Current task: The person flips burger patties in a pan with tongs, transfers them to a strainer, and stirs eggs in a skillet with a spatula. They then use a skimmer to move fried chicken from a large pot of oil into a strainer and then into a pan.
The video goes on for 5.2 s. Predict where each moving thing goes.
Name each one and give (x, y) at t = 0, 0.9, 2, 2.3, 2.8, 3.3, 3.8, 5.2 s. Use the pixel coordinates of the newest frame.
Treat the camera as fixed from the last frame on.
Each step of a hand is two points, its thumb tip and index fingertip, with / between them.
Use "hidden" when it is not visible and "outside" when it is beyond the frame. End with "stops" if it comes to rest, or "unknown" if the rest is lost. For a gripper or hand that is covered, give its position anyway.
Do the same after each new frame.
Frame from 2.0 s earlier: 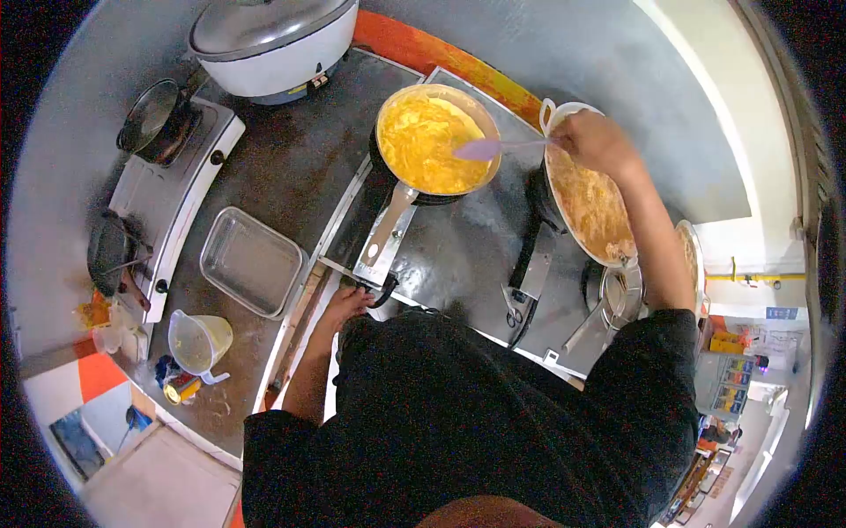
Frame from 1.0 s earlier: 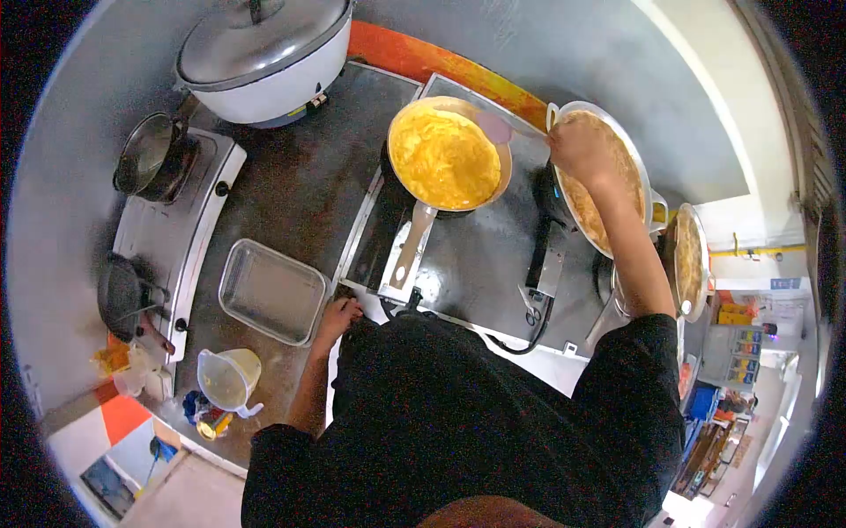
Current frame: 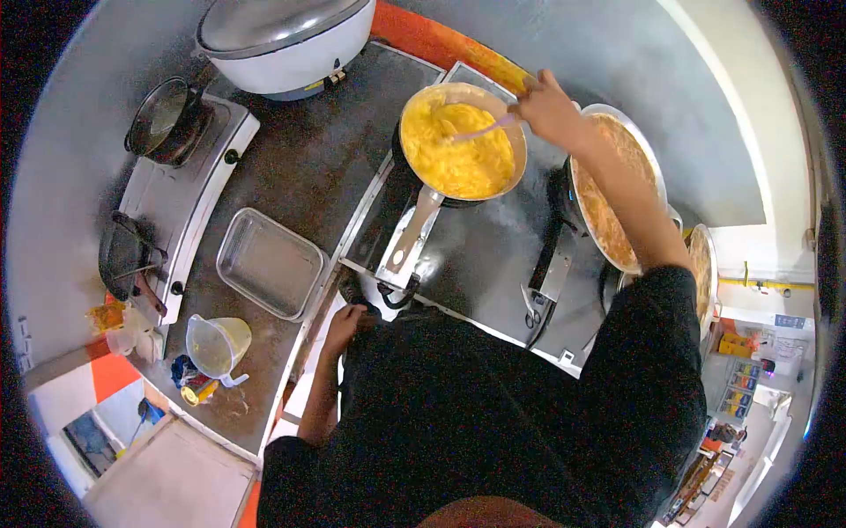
lilac silicone spatula: (476, 133) (462, 173) (464, 175) (482, 196) (489, 193) (514, 189) (518, 157) (466, 139)
left hand: (359, 308)/(363, 311) (364, 286)/(368, 289) (363, 282)/(368, 285) (359, 269)/(366, 278) (359, 266)/(366, 276) (365, 272)/(372, 279) (390, 297)/(394, 300) (383, 292)/(380, 295)
right hand: (525, 114)/(518, 113) (491, 213)/(496, 216) (501, 201)/(503, 201) (527, 236)/(528, 232) (541, 227)/(540, 220) (564, 222)/(565, 221) (566, 181)/(564, 175) (509, 170)/(508, 166)

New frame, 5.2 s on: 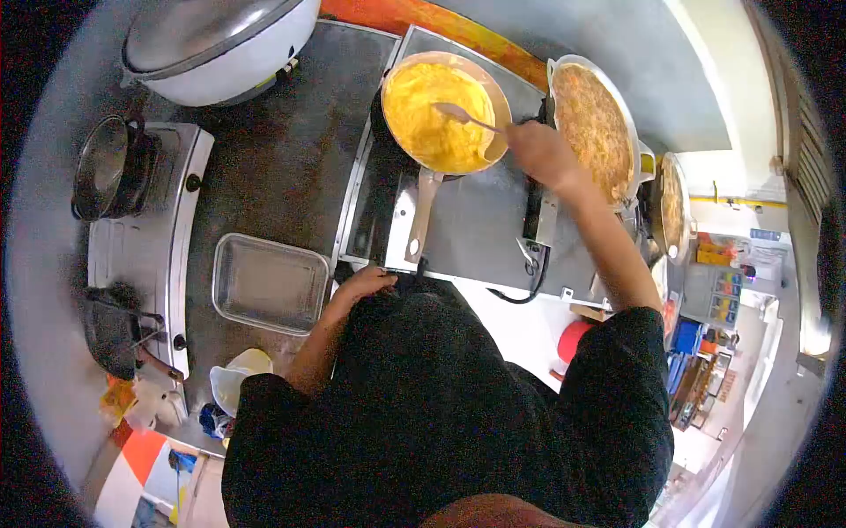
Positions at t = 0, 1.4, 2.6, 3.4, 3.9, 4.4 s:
lilac silicone spatula: (469, 119) (467, 242) (453, 238) stops
small mesh skimmer: hidden (614, 243) (614, 243) (633, 253) (640, 253) (649, 250)
left hand: (398, 281)/(393, 283) (456, 340)/(435, 352) (617, 309)/(612, 311) (620, 303)/(613, 299) (627, 306)/(620, 307) (626, 307)/(619, 307)
right hand: (516, 145)/(513, 140) (504, 279)/(506, 266) (616, 304)/(615, 296) (640, 299)/(641, 287) (645, 296)/(647, 286) (653, 281)/(652, 284)

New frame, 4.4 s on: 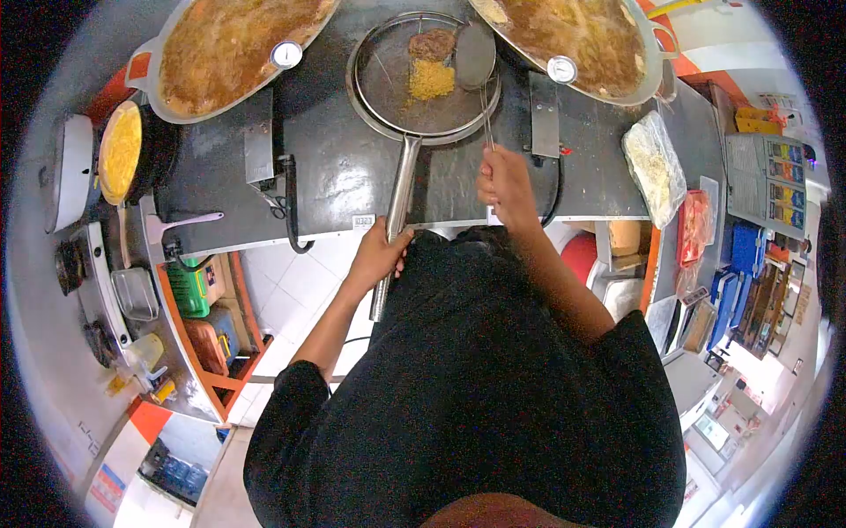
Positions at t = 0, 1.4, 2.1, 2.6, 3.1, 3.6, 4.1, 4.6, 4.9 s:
small mesh skimmer: (482, 90) (490, 142) (711, 324) (717, 343) (732, 264) (716, 107) (644, 72) (596, 42) (587, 25)
large long-handled mesh strainer: (420, 103) (416, 93) (416, 93) (416, 93) (416, 93) (415, 98) (429, 95) (432, 93) (435, 93)
brown burger patty: (431, 45) (413, 86) (714, 295) (719, 329) hidden hidden hidden hidden hidden
left hand: (412, 232)/(401, 233) (355, 198)/(353, 192) (633, 250)/(625, 244) (669, 274)/(659, 267) (628, 249)/(618, 241) (408, 223)/(378, 205) (433, 234)/(432, 232) (440, 235)/(440, 232) (447, 235)/(445, 236)
right hand: (487, 152)/(488, 162) (540, 214)/(517, 220) (685, 360)/(682, 350) (704, 348)/(700, 347) (693, 349)/(694, 347) (724, 197)/(730, 178) (682, 94)/(670, 85) (631, 58)/(619, 52) (628, 51)/(615, 43)

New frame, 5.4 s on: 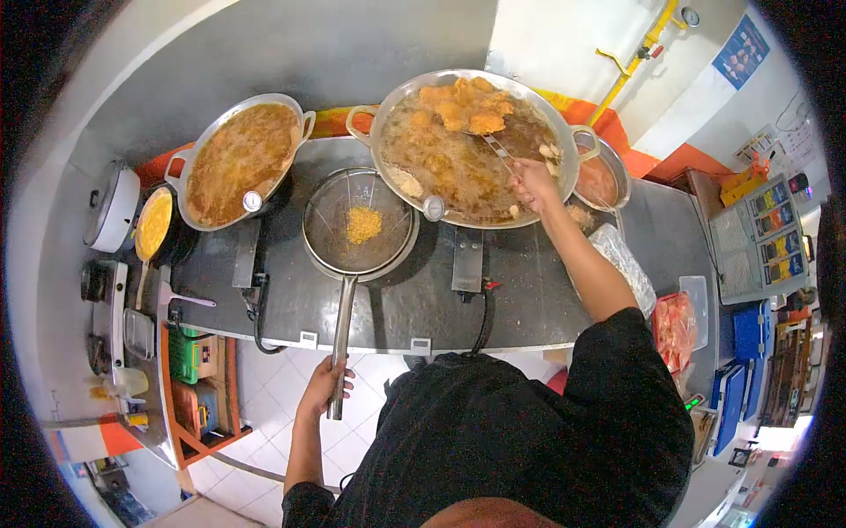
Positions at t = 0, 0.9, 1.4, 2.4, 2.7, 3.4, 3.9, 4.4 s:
small mesh skimmer: (492, 141) (491, 178) (498, 179) (498, 172) (511, 176) (538, 164) (522, 134) (564, 138)
large long-handled mesh strainer: (357, 239) (356, 243) (337, 245) (309, 215) (275, 154) (443, 95) (447, 138) (448, 144)
large batch of fried chicken pieces: (465, 106) (464, 140) (437, 145) (463, 146) (478, 144) (507, 144) (478, 169) (475, 176)
left hand: (343, 360)/(348, 363) (323, 363)/(328, 362) (283, 364)/(283, 362) (287, 378)/(274, 357) (257, 360)/(240, 336) (338, 158)/(345, 132) (354, 175)/(357, 173) (337, 155)/(339, 158)
right hand: (518, 164)/(508, 161) (527, 205)/(515, 202) (529, 191)/(519, 190) (536, 197)/(526, 194) (547, 194)/(537, 195) (580, 183)/(578, 189) (560, 174)/(559, 175) (585, 187)/(581, 172)

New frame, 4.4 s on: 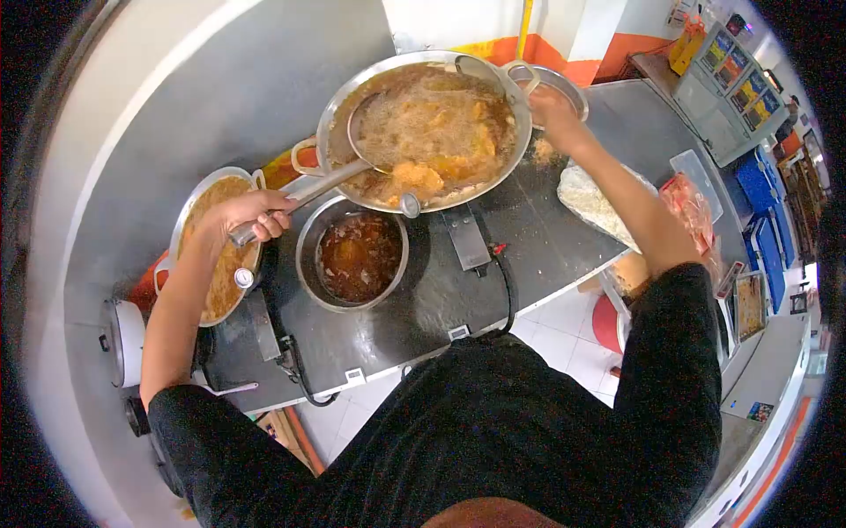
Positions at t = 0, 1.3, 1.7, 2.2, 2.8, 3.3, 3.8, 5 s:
small mesh skimmer: (497, 82) (449, 89) (481, 60) (476, 78) (482, 71) (473, 50) (462, 31) (496, 84)
large long-handled mesh strainer: (394, 139) (418, 135) (421, 132) (415, 122) (416, 112) (376, 126) (322, 212) (348, 275)
large batch of fried chicken pieces: (430, 158) (430, 120) (433, 116) (425, 105) (421, 101) (377, 109) (314, 188) (342, 262)
left hand: (293, 203)/(296, 205) (337, 207)/(352, 208) (346, 203)/(361, 203) (358, 208)/(361, 205) (375, 208)/(369, 210) (354, 252)/(349, 246) (374, 415)/(363, 400) (392, 400)/(387, 394)
right hand: (540, 118)/(529, 106) (512, 126)/(498, 115) (530, 97)/(526, 91) (518, 108)/(513, 107) (531, 110)/(524, 93) (548, 109)/(540, 79) (550, 73)/(536, 58) (547, 98)/(540, 86)

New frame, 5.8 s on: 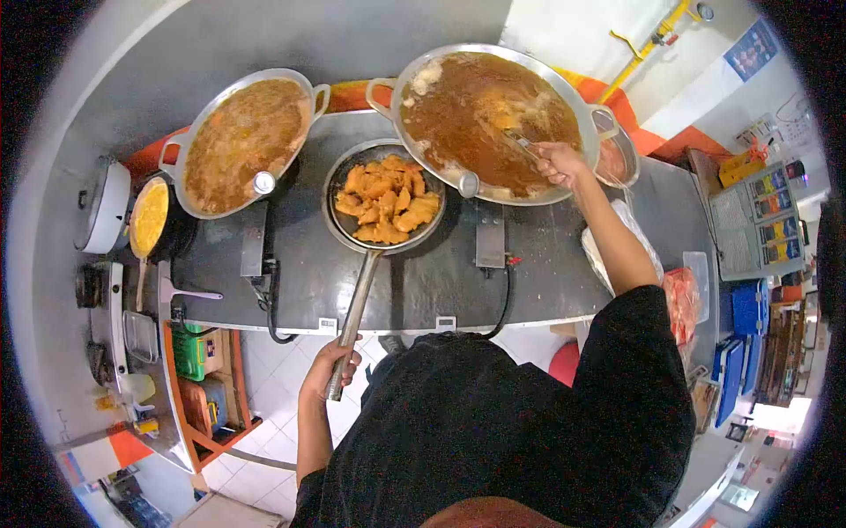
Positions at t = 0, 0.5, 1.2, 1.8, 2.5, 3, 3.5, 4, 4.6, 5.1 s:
small mesh skimmer: (518, 141) (494, 108) (479, 145) (389, 210) (364, 218) (367, 201) (298, 222) (323, 234) (588, 123) (532, 171)
large long-handled mesh strainer: (383, 216) (381, 216) (365, 235) (335, 261) (338, 258) (336, 256) (335, 258) (337, 256) stops
large batch of fried chicken pieces: (387, 199) (386, 200) (369, 221) (340, 247) (338, 245) (334, 242) (335, 243) (341, 242) stops
small batch of fried chicken pieces: (501, 112) (482, 76) (469, 98) (380, 153) (374, 209) (338, 210) (338, 209) (348, 205) (359, 200) (359, 200)
left hand: (349, 347)/(359, 339) (344, 358)/(354, 346) (314, 382)/(320, 373) (279, 407)/(288, 396) (301, 408)/(310, 394) (300, 407)/(308, 398) (298, 407)/(309, 395) (291, 395)/(314, 389) (334, 414)/(347, 427) (345, 437)/(347, 443)
right hand: (541, 151)/(531, 146) (518, 129)/(509, 124) (532, 176)/(522, 165) (465, 235)/(452, 222) (438, 279)/(415, 255) (445, 264)/(429, 244) (386, 238)/(359, 227) (433, 250)/(401, 237) (628, 184)/(624, 168) (561, 188)/(552, 178)

